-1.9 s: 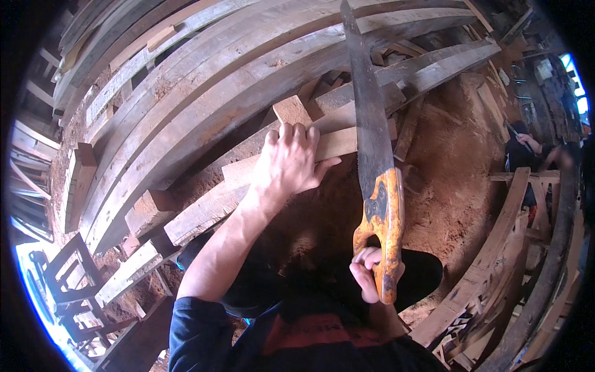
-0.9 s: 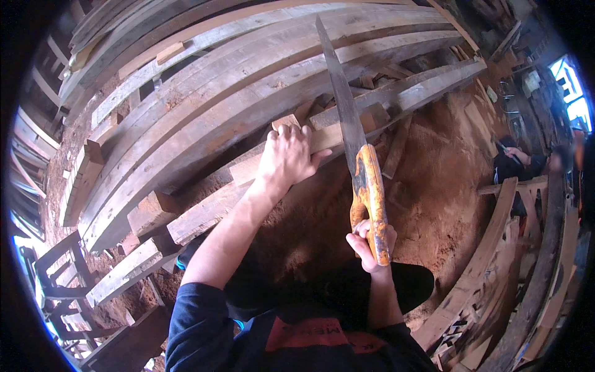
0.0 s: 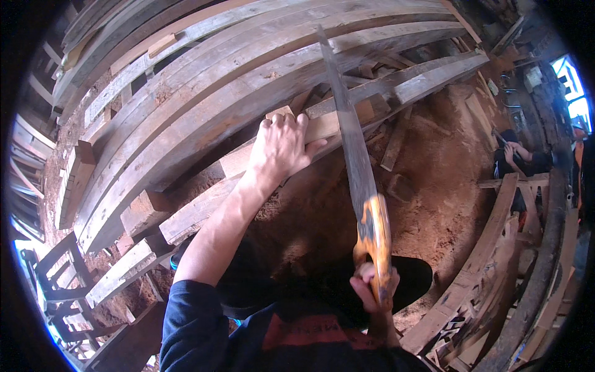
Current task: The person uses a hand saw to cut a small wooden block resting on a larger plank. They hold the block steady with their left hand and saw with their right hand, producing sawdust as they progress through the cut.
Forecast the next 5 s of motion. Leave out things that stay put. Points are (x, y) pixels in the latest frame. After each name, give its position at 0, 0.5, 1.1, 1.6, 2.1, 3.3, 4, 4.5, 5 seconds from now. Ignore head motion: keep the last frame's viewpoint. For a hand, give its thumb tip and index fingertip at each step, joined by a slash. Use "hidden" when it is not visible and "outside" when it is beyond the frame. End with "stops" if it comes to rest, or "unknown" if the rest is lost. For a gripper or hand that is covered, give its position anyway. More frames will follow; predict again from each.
hand saw with orange handle: (360, 172) (363, 196) (336, 152) (344, 169) (347, 207) (344, 188) (338, 145) (344, 189) (350, 211)
small light wooden block: (304, 133) (304, 140) (289, 153) (288, 148) (283, 149) (286, 151) (290, 149) (287, 151) (282, 147)
left hand: (323, 141)/(296, 122) (324, 144)/(297, 127) (307, 160)/(278, 141) (307, 157)/(279, 137) (302, 157)/(274, 138) (305, 160)/(277, 140) (309, 160)/(282, 142) (304, 162)/(278, 143) (299, 156)/(273, 138)
right hand: (350, 276)/(363, 281) (350, 298)/(359, 303) (330, 266)/(345, 267) (339, 278)/(349, 277) (341, 288)/(350, 291) (330, 297)/(343, 298) (329, 255)/(340, 256) (334, 289)/(343, 287) (345, 298)/(350, 297)

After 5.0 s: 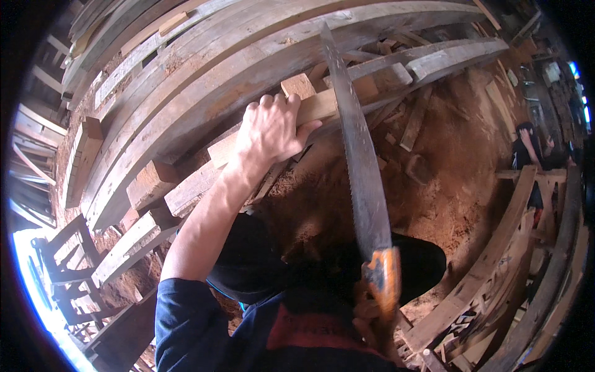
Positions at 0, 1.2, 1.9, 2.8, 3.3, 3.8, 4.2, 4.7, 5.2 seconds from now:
hand saw with orange handle: (367, 186) (356, 134) (418, 96) (359, 101) (356, 99) (354, 100) (354, 97) stops
small light wooden block: (297, 113) (303, 130) (305, 125) (297, 131) (285, 126) (279, 161) stops
left hand: (315, 123)/(287, 105) (320, 139)/(296, 115) (322, 136)/(297, 110) (285, 149)/(281, 120) (275, 143)/(267, 106) unknown
right hand: (358, 280)/(364, 280) (333, 257)/(347, 256) (397, 222)/(406, 225) (368, 204)/(383, 203) (369, 206)/(386, 202) (364, 205)/(381, 201) (362, 203)/(380, 199) stops

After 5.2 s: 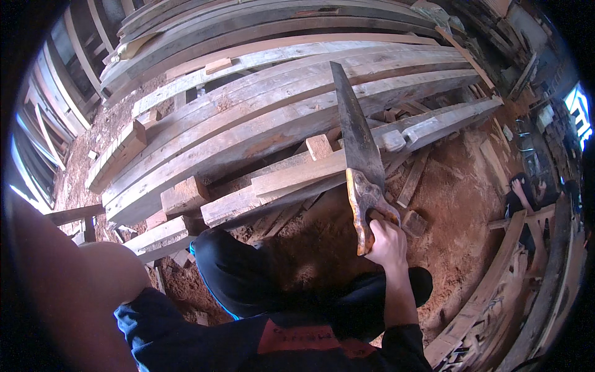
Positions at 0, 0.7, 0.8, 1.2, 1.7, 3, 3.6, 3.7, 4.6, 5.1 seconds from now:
left hand: (86, 217)/(70, 176) (106, 233)/(93, 197) (104, 236)/(94, 204) (112, 257)/(102, 230) (126, 283)/(122, 269) outside outside outside (143, 323)/(158, 337) (153, 340)/(170, 351)
right hand: (358, 236)/(373, 232) (358, 238)/(370, 232) (356, 238)/(368, 232) (353, 239)/(365, 231) (353, 239)/(366, 231) (350, 231)/(362, 225) (347, 233)/(360, 228) stops

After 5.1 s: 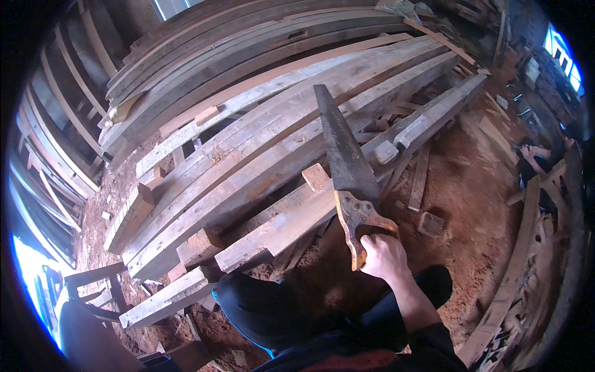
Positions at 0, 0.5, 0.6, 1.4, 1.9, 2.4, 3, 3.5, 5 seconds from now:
hand saw with orange handle: (351, 172) (350, 171) (349, 169) (353, 172) (351, 170) (374, 170) (389, 177) (388, 180) (384, 180)
small light wooden block: (306, 218) (306, 218) (306, 218) (306, 218) (317, 211) (313, 205) (312, 206) (314, 205) hidden
left hand: (169, 366)/outside outside outside (274, 253)/(259, 230) (324, 227)/(309, 198) (308, 218)/(302, 200) (321, 219)/(304, 186) (332, 221)/(312, 184) unknown
right hand: (361, 253)/(367, 245) (359, 253)/(366, 244) (360, 251)/(366, 244) (363, 252)/(370, 246) (360, 254)/(368, 249) (388, 251)/(399, 250) (398, 262)/(407, 257) (391, 264)/(400, 259) (388, 263)/(396, 259)

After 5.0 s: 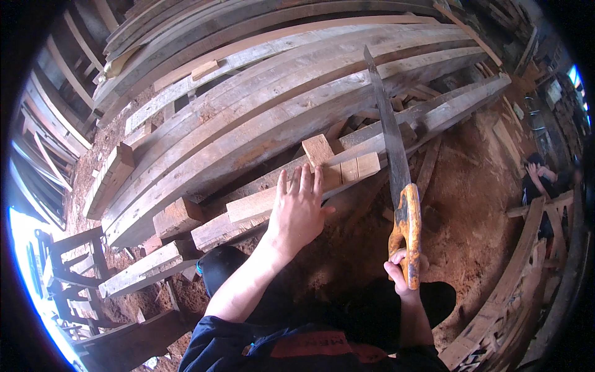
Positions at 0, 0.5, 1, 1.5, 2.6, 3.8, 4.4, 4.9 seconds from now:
hand saw with orange handle: (397, 167) (397, 167) (397, 172) (396, 169) (397, 172) (394, 180) stops
small light wooden block: hidden (306, 185) (310, 185) (310, 184) (308, 185) (314, 183) (371, 158) (371, 158)
right hand: (386, 264)/(396, 262) (385, 264)/(395, 262) (383, 264)/(392, 262) (382, 263)/(391, 261) (383, 265)/(393, 262) (378, 269)/(389, 266) (379, 268)/(389, 265) (373, 268)/(385, 265)

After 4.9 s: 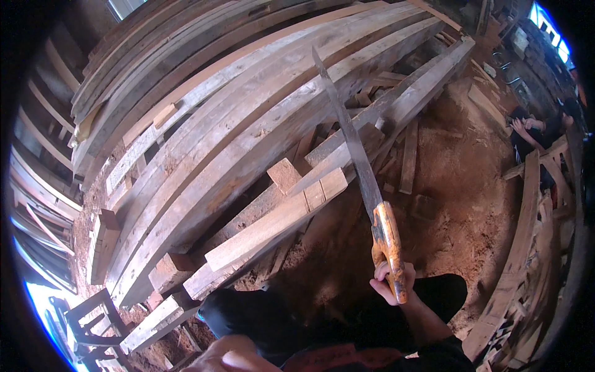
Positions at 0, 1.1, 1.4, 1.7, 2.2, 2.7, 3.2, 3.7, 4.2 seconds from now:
hand saw with orange handle: (368, 184) (370, 184) (368, 179) (365, 182) (366, 179) (368, 178) (380, 181) (346, 200) (333, 202)
small light wooden block: (279, 219) (279, 219) (278, 218) (278, 215) (278, 215) (278, 214) (280, 214) (284, 212) (285, 209)
left hand: outside (259, 363)/(270, 239) (300, 227)/(266, 188) (300, 227)/(270, 192) (301, 226)/(273, 195) (300, 225)/(273, 194) (305, 222)/(278, 193) (309, 219)/(279, 190) (311, 216)/(281, 192)
right hand: (369, 282)/(379, 277) (375, 279)/(384, 275) (375, 278)/(386, 274) (369, 277)/(378, 273) (375, 273)/(384, 270) (379, 269)/(387, 264) (408, 281)/(407, 276) (363, 314)/(365, 312) (353, 310)/(355, 311)

